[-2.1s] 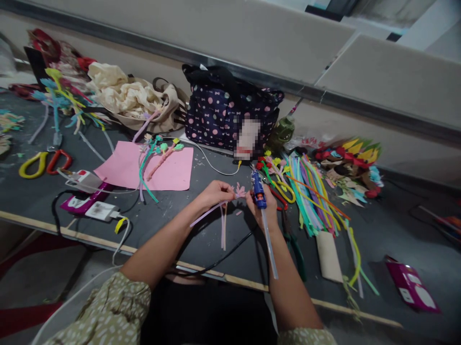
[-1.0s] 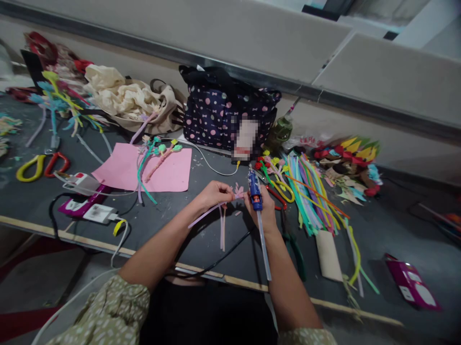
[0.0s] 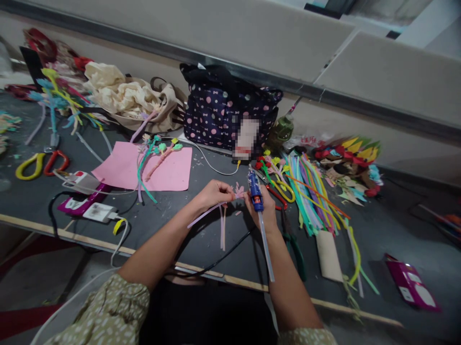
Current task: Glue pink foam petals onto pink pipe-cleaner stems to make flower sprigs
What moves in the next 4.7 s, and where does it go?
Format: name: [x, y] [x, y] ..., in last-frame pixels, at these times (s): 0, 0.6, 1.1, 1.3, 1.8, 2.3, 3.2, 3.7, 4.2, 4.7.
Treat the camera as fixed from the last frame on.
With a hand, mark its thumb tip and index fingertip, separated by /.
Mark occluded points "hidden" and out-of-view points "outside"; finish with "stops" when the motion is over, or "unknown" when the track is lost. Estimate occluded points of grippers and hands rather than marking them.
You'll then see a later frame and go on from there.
blue hot glue gun: [255, 192] [255, 193] [269, 192] [275, 191] [271, 191] [269, 192] [262, 188] [265, 190] [258, 191] [249, 189]
pipe-cleaner stem with pink petals: [212, 209] [213, 208] [221, 195] [214, 190] [209, 187] [210, 180] [206, 180] [208, 180] [207, 185] [204, 189]
left hand: [235, 199]/[235, 200] [235, 200]/[235, 200] [231, 182]/[229, 183] [224, 173]/[222, 175] [216, 168]/[215, 170] [215, 166]/[214, 169] [208, 163]/[209, 166] [211, 165]/[210, 170] stops

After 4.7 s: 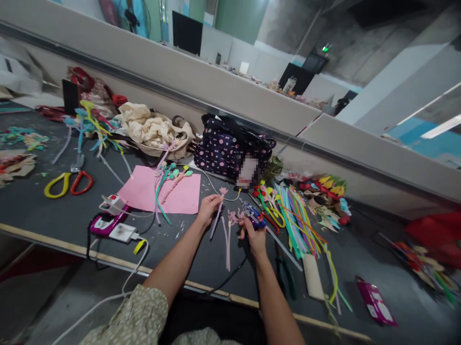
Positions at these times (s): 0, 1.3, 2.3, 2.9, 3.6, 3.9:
blue hot glue gun: [254, 216] [255, 224] stops
pipe-cleaner stem with pink petals: [218, 214] [224, 219] [233, 225] stops
left hand: [225, 197]/[224, 199] [231, 202]/[228, 203] [239, 208]/[236, 209] stops
right hand: [246, 218]/[244, 220] [245, 227]/[242, 228] stops

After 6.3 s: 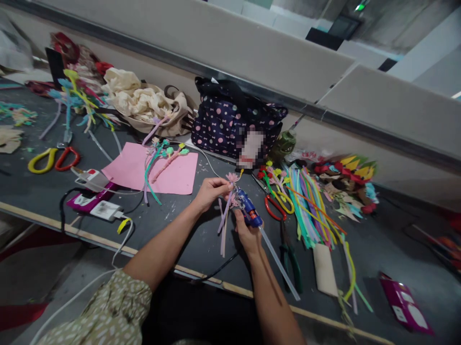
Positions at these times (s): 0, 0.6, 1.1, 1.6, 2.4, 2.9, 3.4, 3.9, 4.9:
blue hot glue gun: [247, 207] [275, 201] hidden hidden [261, 204] [273, 204] [272, 204] [265, 205] [262, 202]
pipe-cleaner stem with pink petals: [226, 205] [213, 194] [214, 195] [215, 197] [224, 211] [222, 211] [219, 215] stops
small pink foam petal: hidden [240, 219] hidden hidden [244, 204] [251, 202] [249, 206] [246, 208] [245, 208]
left hand: [233, 187]/[231, 190] [221, 177]/[216, 179] [221, 177]/[218, 178] [224, 180]/[221, 181] [239, 197]/[236, 198] [239, 200]/[236, 201] [237, 208]/[235, 208] [237, 212]/[234, 211] [238, 213]/[235, 213]
right hand: [236, 209]/[234, 205] [259, 202]/[260, 202] unknown

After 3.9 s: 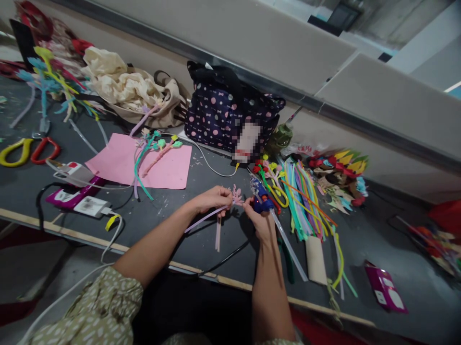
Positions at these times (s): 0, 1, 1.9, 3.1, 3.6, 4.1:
blue hot glue gun: [260, 199] [258, 196] [257, 196] [257, 197] [269, 198] [273, 199]
pipe-cleaner stem with pink petals: [212, 213] [213, 214] [213, 214] [212, 215] [213, 211] [217, 193]
left hand: [232, 207]/[229, 206] [233, 208]/[229, 207] [231, 208]/[231, 208] [231, 209]/[230, 209] [233, 203]/[230, 203] [228, 185]/[229, 185]
right hand: [245, 202]/[248, 203] [243, 203]/[249, 201] [243, 203]/[248, 201] [243, 203]/[249, 202] [251, 199]/[253, 198] [255, 197]/[255, 198]

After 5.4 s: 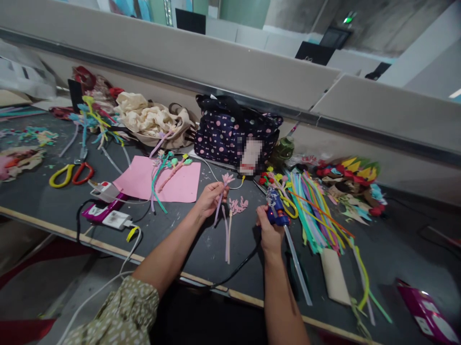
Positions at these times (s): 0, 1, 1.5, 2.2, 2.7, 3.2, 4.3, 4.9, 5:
blue hot glue gun: [276, 207] [271, 208] [272, 208] [271, 208] [254, 211] [249, 213] [251, 210] stops
pipe-cleaner stem with pink petals: [220, 199] [218, 200] [217, 202] [219, 203] [224, 207] [227, 209] stops
left hand: [226, 186]/[225, 190] [219, 180]/[219, 182] [219, 180]/[219, 183] [222, 182]/[222, 184] [230, 188]/[227, 192] [232, 190]/[229, 195] [235, 192]/[230, 198] stops
right hand: [259, 208]/[259, 209] [256, 207]/[258, 210] [256, 207]/[257, 210] [255, 208]/[257, 211] [242, 215]/[240, 216] [237, 216]/[237, 217] [239, 211]/[237, 216] stops

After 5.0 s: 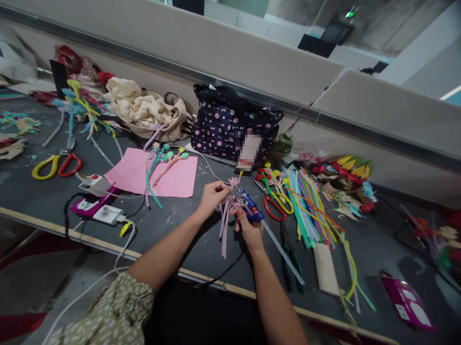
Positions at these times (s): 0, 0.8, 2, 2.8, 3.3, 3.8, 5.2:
blue hot glue gun: [251, 206] [251, 206] [249, 206] [261, 202] [249, 197] hidden [264, 204]
pipe-cleaner stem with pink petals: [225, 206] [226, 208] [227, 208] [223, 203] [219, 198] [218, 199] [230, 210]
left hand: [233, 188]/[228, 194] [234, 188]/[228, 194] [234, 187]/[229, 194] [229, 184]/[227, 187] [223, 179]/[220, 182] [224, 180]/[221, 183] [239, 192]/[237, 194]
right hand: [238, 208]/[233, 213] [238, 208]/[236, 214] [236, 209]/[236, 216] [248, 203]/[248, 206] [243, 205]/[246, 203] unknown

